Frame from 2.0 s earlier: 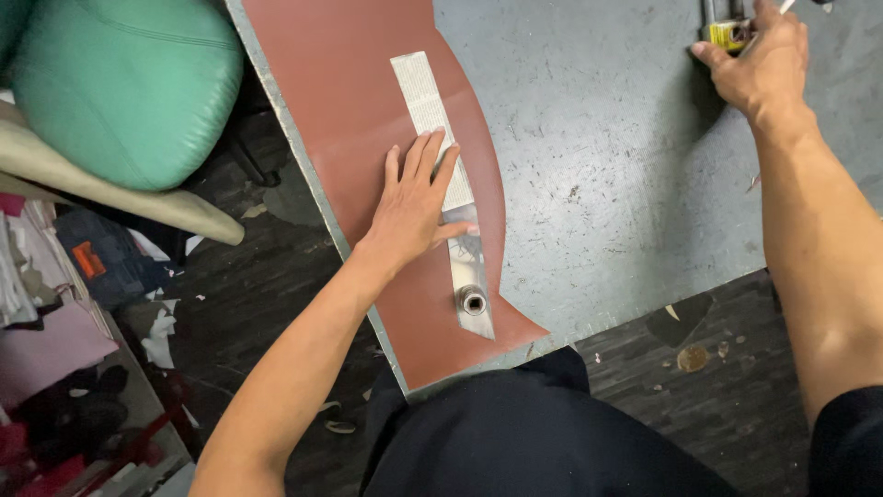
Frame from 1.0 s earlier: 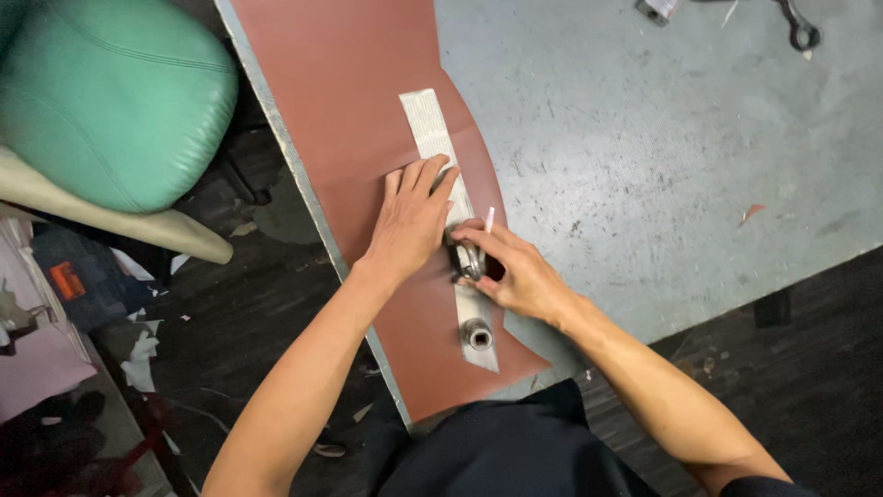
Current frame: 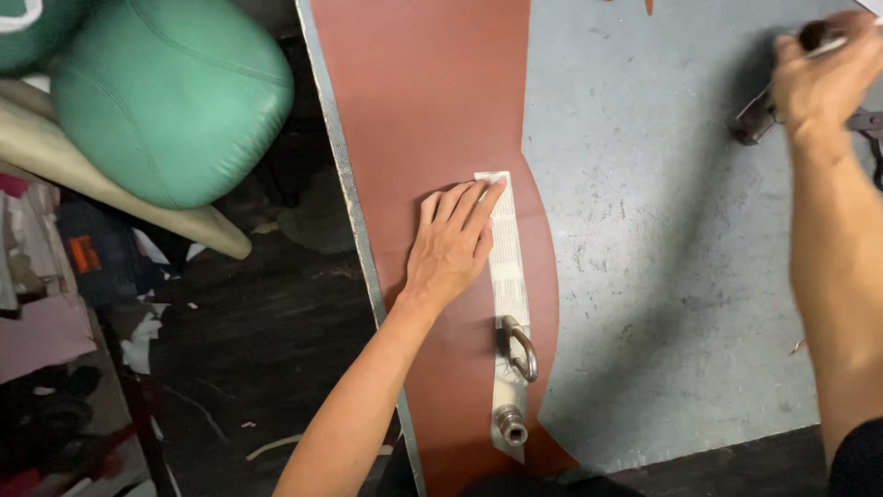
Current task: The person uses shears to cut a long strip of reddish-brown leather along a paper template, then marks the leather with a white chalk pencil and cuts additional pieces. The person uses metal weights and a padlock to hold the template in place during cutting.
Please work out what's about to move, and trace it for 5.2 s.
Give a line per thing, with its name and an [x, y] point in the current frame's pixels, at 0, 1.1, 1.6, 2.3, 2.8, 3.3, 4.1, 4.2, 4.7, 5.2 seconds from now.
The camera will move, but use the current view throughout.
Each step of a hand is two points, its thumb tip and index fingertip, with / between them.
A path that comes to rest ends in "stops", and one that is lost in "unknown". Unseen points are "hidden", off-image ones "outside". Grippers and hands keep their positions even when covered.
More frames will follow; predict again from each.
yellow-labelled padlock: [516, 347] [516, 347] [516, 347] [516, 347] [479, 332] stops
large steel socket: [817, 37] [500, 211] stops
shears with red and black handles: [868, 127] [868, 127] [868, 127] outside [864, 277] [658, 472] outside outside outside outside
white chalk pencil: [832, 44] [767, 202] [748, 231] stops
left hand: [487, 222]/[496, 180] [488, 416]/[478, 384] [515, 444]/[500, 386] [522, 373]/[488, 326] [467, 355]/[458, 308] [461, 343]/[460, 299] [502, 442]/[513, 383] [503, 441]/[512, 383] [503, 440]/[512, 382] [504, 441]/[511, 371]
right hand: [765, 20]/outside [720, 191]/[739, 169] [772, 161]/[784, 140] [863, 168]/[868, 137] [820, 277]/[862, 227] outside/[623, 466] outside outside outside outside

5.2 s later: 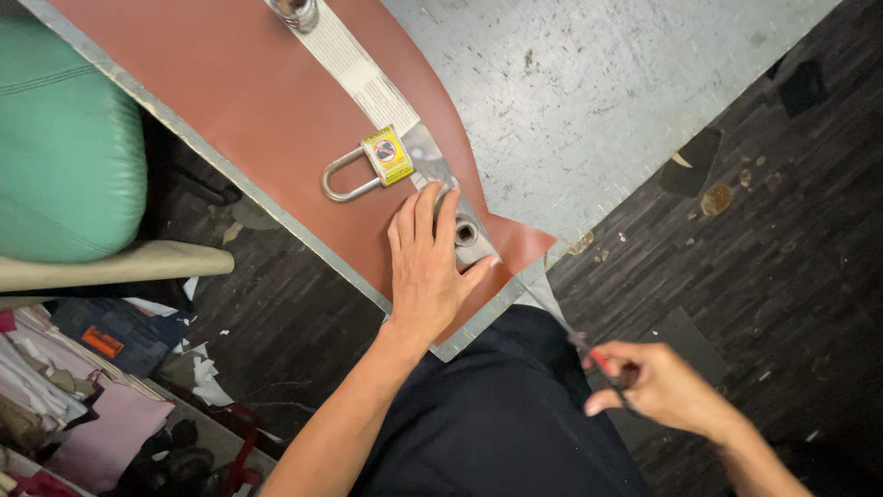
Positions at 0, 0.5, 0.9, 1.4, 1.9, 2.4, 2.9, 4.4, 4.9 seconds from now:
yellow-labelled padlock: [375, 162] [375, 162] [375, 162] [375, 162] [369, 167] [398, 135] [403, 119] [376, 110] [376, 110]
shears with red and black handles: [577, 340] [597, 123] [576, 127] [576, 127] [576, 127] [576, 127] [576, 127] [576, 127] [587, 129]
left hand: [492, 264]/[454, 192] [494, 262]/[444, 181] [492, 266]/[447, 180] [488, 267]/[448, 178] [496, 259]/[455, 195] [503, 257]/[454, 177] [503, 260]/[455, 180] [509, 275]/[460, 193] [453, 213]/[401, 154]
right hand: [586, 403]/[587, 361] [599, 199]/[626, 133] [479, 267]/[468, 218] [479, 257]/[464, 225] [393, 190]/[366, 140] [422, 170]/[394, 112] [420, 153]/[391, 88] [512, 50]/outside [597, 203]/[611, 160]

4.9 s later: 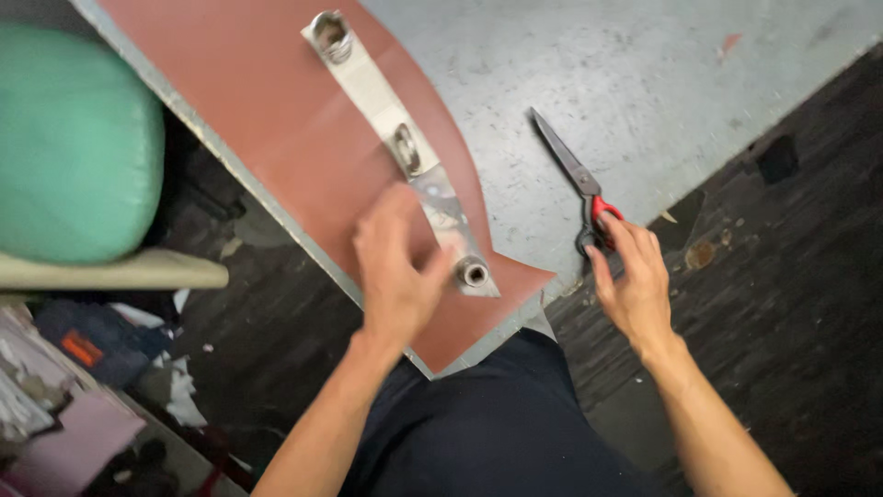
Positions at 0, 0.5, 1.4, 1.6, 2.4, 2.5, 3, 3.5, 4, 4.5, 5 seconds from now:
yellow-labelled padlock: [406, 148] [389, 158] stops
shears with red and black handles: [586, 184] [594, 213] [549, 383] [552, 374] [546, 363] [545, 362] [545, 361] [542, 356] [537, 342] [533, 331] [528, 321]
left hand: [460, 248]/[418, 191] [402, 177]/[362, 134] [461, 275]/[449, 223] [486, 291]/[479, 248] [489, 295]/[474, 263] stops
right hand: [591, 250]/[606, 212] [597, 265]/[607, 207] [563, 446]/[554, 408] [556, 443]/[552, 409] [543, 430]/[549, 402] [543, 430]/[549, 402] [541, 427]/[548, 404] [534, 417]/[542, 394] [527, 404]/[538, 382] [523, 392]/[535, 372] [517, 380]/[531, 361]

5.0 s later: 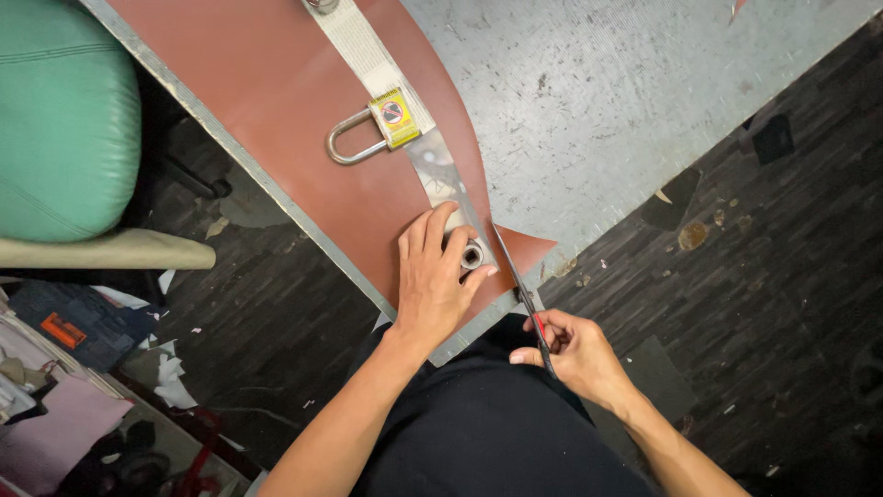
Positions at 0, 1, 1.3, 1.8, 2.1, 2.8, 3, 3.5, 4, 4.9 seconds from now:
shears with red and black handles: [526, 297] [528, 299] [529, 299] [525, 289] [516, 277] [510, 263] [507, 252] [503, 239] [500, 222] [493, 189]
right hand: [514, 357]/[528, 338] [518, 363]/[532, 342] [519, 365]/[530, 345] [514, 352]/[528, 332] [505, 338]/[519, 318] [499, 324]/[510, 302] [497, 316]/[506, 296] [492, 300]/[504, 285] [491, 283]/[503, 266] [489, 250]/[503, 235]

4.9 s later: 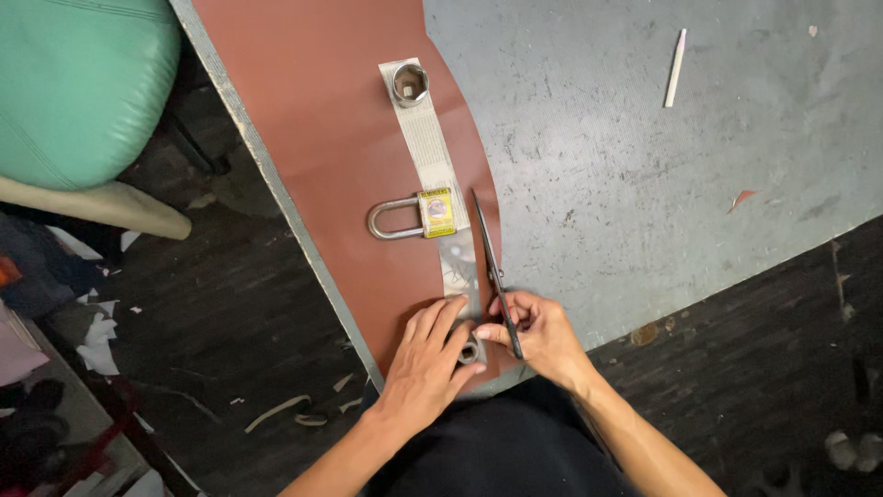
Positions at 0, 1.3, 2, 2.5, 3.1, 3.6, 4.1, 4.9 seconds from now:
shears with red and black handles: [495, 276] [492, 246] [479, 207] [474, 185] [469, 164] [468, 157] [469, 151] [527, 46]
left hand: [481, 371]/[471, 325] [433, 120]/[406, 87] [428, 118]/[410, 89] [427, 119]/[409, 90] [429, 118]/[410, 91] [428, 120]/[410, 90] [429, 120]/[409, 85] [445, 145]/[425, 111]
right hand: [478, 332]/[493, 319] [476, 306]/[492, 292] [463, 269]/[481, 256] [457, 245]/[475, 235] [450, 223]/[472, 215] [448, 215]/[467, 208] [469, 199]/[472, 200] [584, 83]/[566, 66]

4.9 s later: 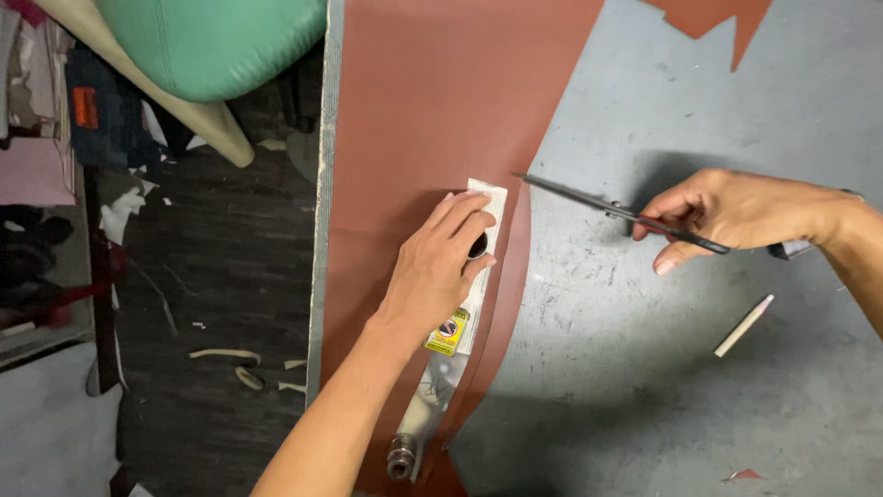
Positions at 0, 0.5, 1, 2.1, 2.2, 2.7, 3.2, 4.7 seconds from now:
shears with red and black handles: [615, 210] [611, 206] [613, 208] [611, 210] [611, 209] [591, 202] [577, 195] [633, 385]
reddish-brown leather offcut strip: [502, 320] [502, 320] [502, 320] [502, 320] [502, 320] [502, 320] [502, 320] [647, 225]
left hand: [490, 260]/[488, 225] [492, 263]/[491, 226] [493, 262]/[492, 225] [495, 263]/[493, 224] [495, 263]/[493, 225] [494, 264]/[493, 225] [496, 263]/[494, 227] [466, 248]/[456, 208]
right hand: [648, 277]/[642, 245] [645, 275]/[641, 240] [650, 275]/[645, 244] [643, 278]/[643, 246] [645, 278]/[643, 246] [620, 271]/[621, 237] [606, 264]/[606, 232] [611, 436]/[621, 416]

